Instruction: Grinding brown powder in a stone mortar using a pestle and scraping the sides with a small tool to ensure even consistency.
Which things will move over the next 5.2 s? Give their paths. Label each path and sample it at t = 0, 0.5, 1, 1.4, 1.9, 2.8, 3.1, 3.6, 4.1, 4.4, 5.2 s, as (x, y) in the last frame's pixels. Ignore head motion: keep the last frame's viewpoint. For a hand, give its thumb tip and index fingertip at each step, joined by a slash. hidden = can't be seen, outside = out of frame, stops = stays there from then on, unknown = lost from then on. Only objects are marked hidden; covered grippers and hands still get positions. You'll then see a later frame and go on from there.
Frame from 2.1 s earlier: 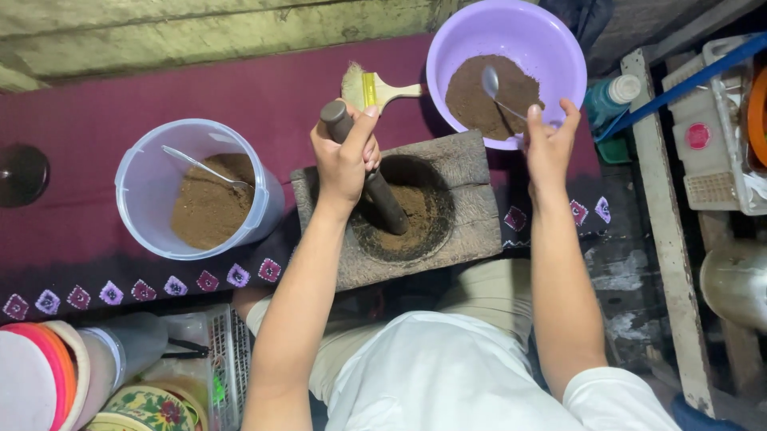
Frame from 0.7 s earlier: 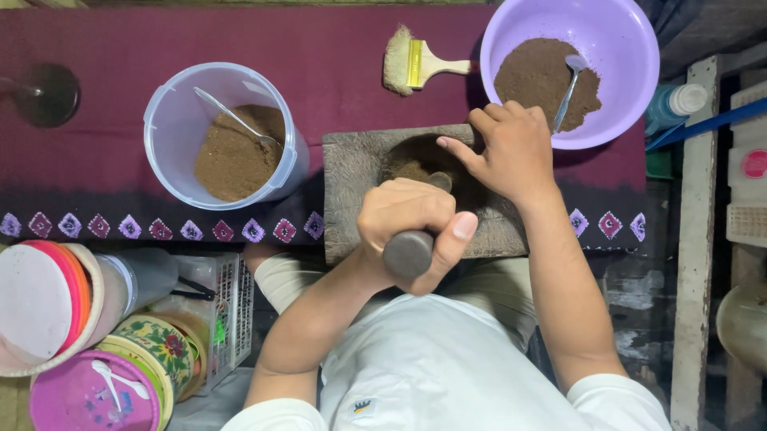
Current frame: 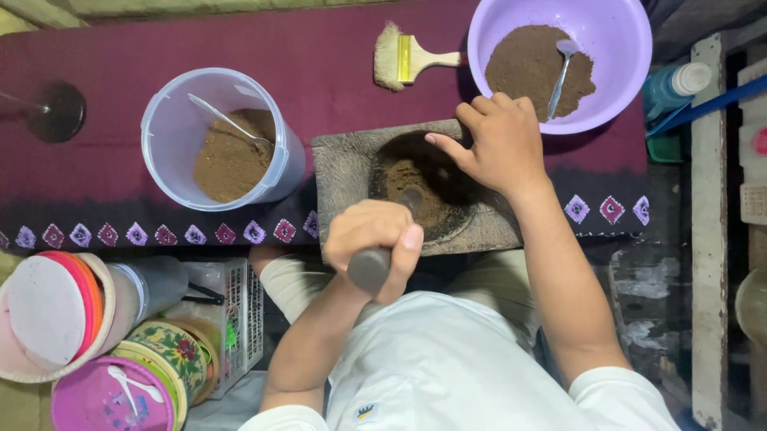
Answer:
dark cylindrical pestle: (389, 235) (389, 247) (401, 239) (396, 229) (394, 222) (414, 202) (418, 203) (398, 211) (398, 219) (415, 214) (405, 216)
left hand: (418, 223)/(409, 263) (419, 255)/(408, 292) (429, 261)/(417, 291) (420, 256)/(411, 287) (414, 235)/(406, 269) (442, 214)/(430, 256) (447, 197)/(436, 234) (419, 219)/(412, 256) (420, 233)/(412, 271) (443, 210)/(420, 238) (428, 219)/(417, 256)

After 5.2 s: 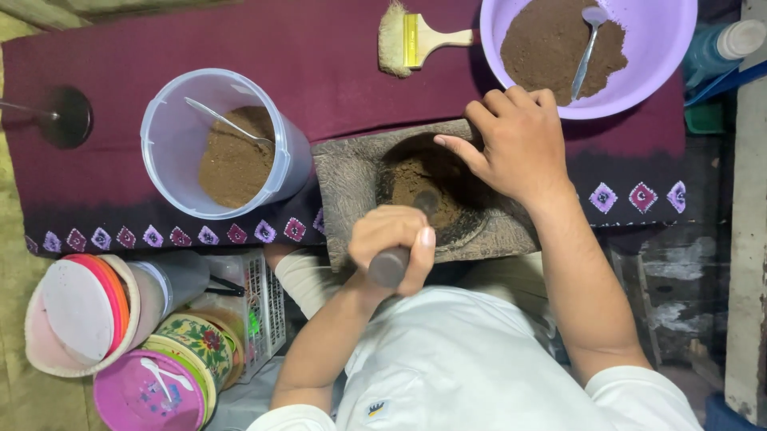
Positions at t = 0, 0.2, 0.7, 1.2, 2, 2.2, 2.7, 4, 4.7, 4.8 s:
dark cylindrical pestle: (406, 232) (411, 226) (413, 225) (421, 222) (424, 209) (424, 210) (414, 215) (390, 257) (393, 220) (400, 233)
left hand: (430, 236)/(420, 273) (434, 214)/(426, 251) (439, 217)/(430, 254) (451, 208)/(437, 248) (456, 187)/(446, 230) (456, 183)/(437, 225) (443, 191)/(432, 232) (398, 272)/(397, 310) (406, 201)/(404, 237) (419, 219)/(415, 259)

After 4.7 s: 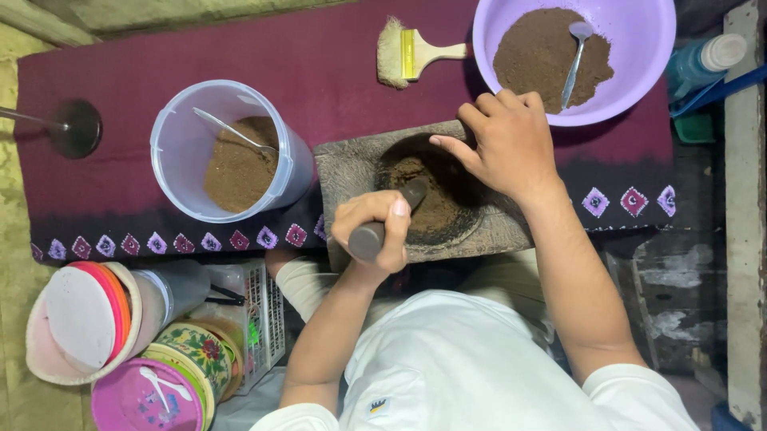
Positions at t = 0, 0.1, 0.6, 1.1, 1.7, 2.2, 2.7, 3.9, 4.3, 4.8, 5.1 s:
dark cylindrical pestle: (389, 217) (396, 229) (406, 210) (413, 215) (399, 233) (418, 243) (424, 244) (410, 244) (403, 247) (405, 228) (430, 226)
left hand: (401, 199)/(401, 233) (415, 215)/(411, 254) (428, 180)/(422, 223) (438, 196)/(429, 234) (414, 239)/(410, 277) (440, 249)/(431, 282) (443, 253)/(433, 286) (430, 244)/(422, 275) (418, 278)/(412, 312) (415, 259)/(402, 282) (465, 207)/(438, 239)

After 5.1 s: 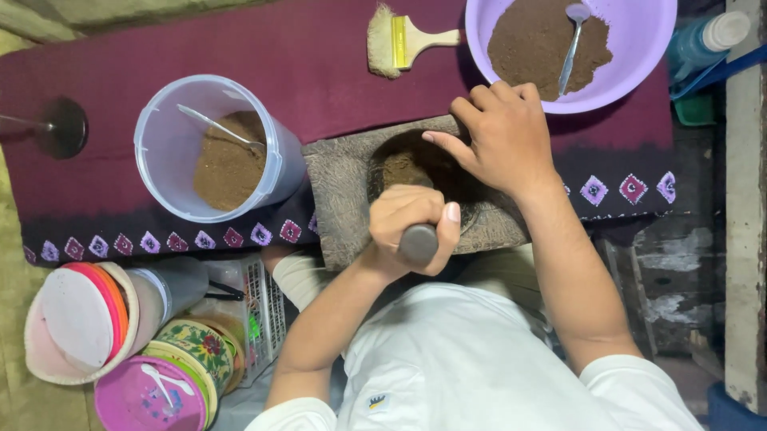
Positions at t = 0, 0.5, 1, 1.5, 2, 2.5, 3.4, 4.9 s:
dark cylindrical pestle: (421, 223) (409, 206) (420, 225) (405, 225) (403, 234) (400, 211) (426, 200) (397, 200)
left hand: (455, 203)/(429, 236) (435, 182)/(421, 215) (453, 211)/(428, 242) (421, 213)/(403, 249) (414, 238)/(398, 267) (417, 210)/(399, 245) (461, 179)/(436, 209) (427, 192)/(405, 233)

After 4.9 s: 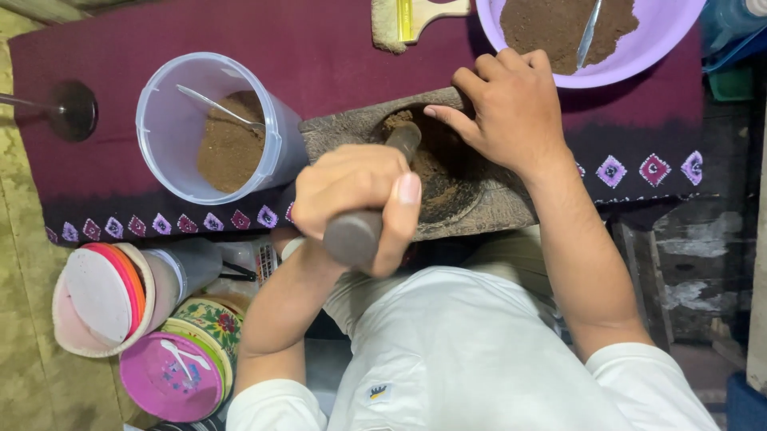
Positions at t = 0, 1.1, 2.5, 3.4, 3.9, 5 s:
dark cylindrical pestle: (382, 180) (403, 156) (421, 151) (381, 65) (415, 187) (436, 202)
left hand: (413, 171)/(392, 215) (436, 123)/(422, 155) (462, 118)/(442, 150) (350, 14)/(352, 40) (400, 65)/(381, 97) (391, 80)/(375, 123)
right hand: (425, 109)/(471, 95) (430, 107)/(472, 95) (433, 109)/(468, 86) outside/(354, 4) (456, 165)/(455, 198) (535, 246)/(517, 253)

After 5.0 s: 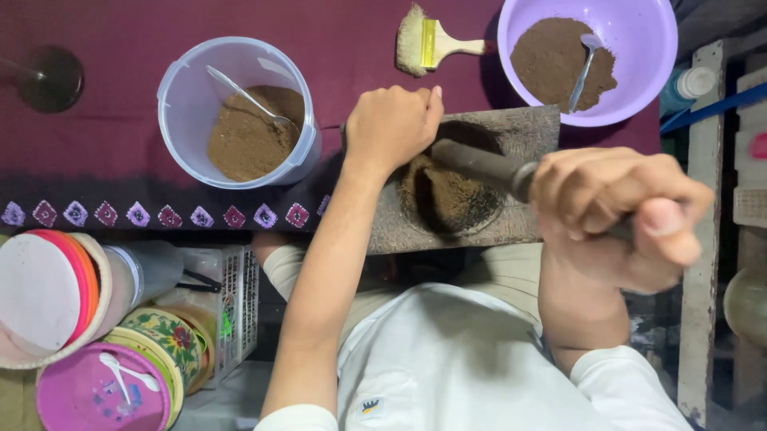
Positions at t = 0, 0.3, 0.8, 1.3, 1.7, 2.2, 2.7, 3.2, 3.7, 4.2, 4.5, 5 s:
dark cylindrical pestle: (527, 182) (492, 176) (503, 168) (505, 160) (459, 199) (490, 195) (518, 202) (562, 223) (567, 231) (517, 216) (464, 194) (486, 178)
left hand: (437, 93)/(413, 130) (418, 89)/(402, 110) (418, 81)/(396, 126) (417, 87)/(397, 131) (412, 93)/(400, 123) (416, 100)/(402, 121) (416, 102)/(401, 124) (416, 102)/(401, 123) (416, 103)/(401, 122) (417, 93)/(405, 120) stops
right hand: (640, 213)/(601, 230) (510, 176)/(501, 204) (515, 149)/(513, 181) (503, 124)/(500, 166) (459, 194)/(471, 214) (521, 195)/(510, 217) (549, 206)/(533, 234) (608, 273)/(571, 284) (585, 288)/(596, 299) (582, 256)/(588, 278) (472, 203)/(501, 228) (515, 161)/(530, 195)

